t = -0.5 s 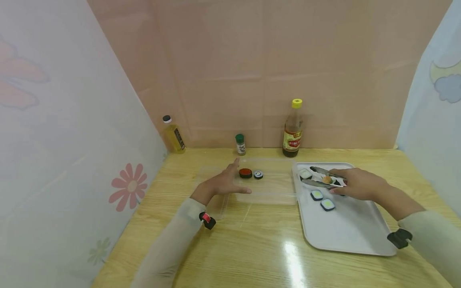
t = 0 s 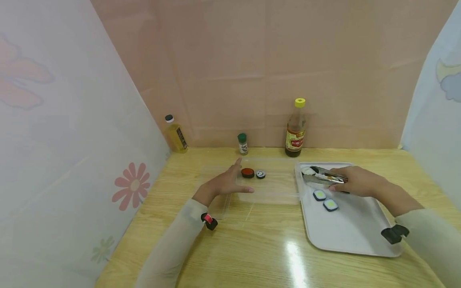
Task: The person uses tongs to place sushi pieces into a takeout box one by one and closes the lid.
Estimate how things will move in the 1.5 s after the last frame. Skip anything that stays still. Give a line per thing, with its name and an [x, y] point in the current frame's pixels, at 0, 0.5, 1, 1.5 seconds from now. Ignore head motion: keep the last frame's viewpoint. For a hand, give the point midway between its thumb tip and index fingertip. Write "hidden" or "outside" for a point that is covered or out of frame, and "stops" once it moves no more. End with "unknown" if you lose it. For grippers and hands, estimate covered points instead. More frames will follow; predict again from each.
metal tongs with black handles: [337, 178] [332, 163] [301, 172] hidden
white-topped square sushi: [308, 172] [303, 153] [272, 168] hidden
right hand: [336, 181] [330, 167] [298, 176] unknown

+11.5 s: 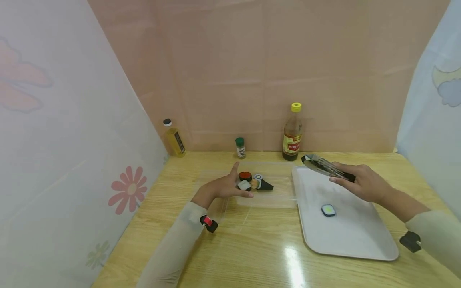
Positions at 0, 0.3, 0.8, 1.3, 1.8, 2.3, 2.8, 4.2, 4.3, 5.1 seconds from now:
metal tongs with black handles: [339, 173] [326, 174] [298, 177] [286, 185] [276, 185] [281, 182] [310, 183] [361, 207] [361, 207] [352, 185]
green-centered square maki: [308, 160] [293, 160] [267, 171] [260, 188] [254, 190] [252, 200] stops
green-centered square maki: [328, 210] [328, 210] [328, 210] [328, 210] [328, 210] [328, 210] [328, 210] [328, 210] [328, 207] [320, 175]
right hand: [337, 176] [321, 176] [295, 182] [283, 191] [273, 194] [276, 186] [303, 190] [358, 212] [360, 212] [352, 190]

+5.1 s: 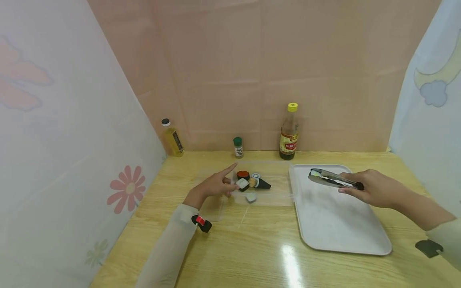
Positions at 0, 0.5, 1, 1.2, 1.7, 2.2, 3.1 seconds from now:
metal tongs with black handles: [347, 182] [319, 179] [297, 176] [294, 178] [286, 182] [281, 186] hidden
green-centered square maki: [316, 173] [288, 171] [268, 176] [266, 180] [263, 191] [258, 196] [259, 200]
right hand: [347, 187] [315, 185] [295, 180] [291, 181] [284, 190] [277, 193] unknown

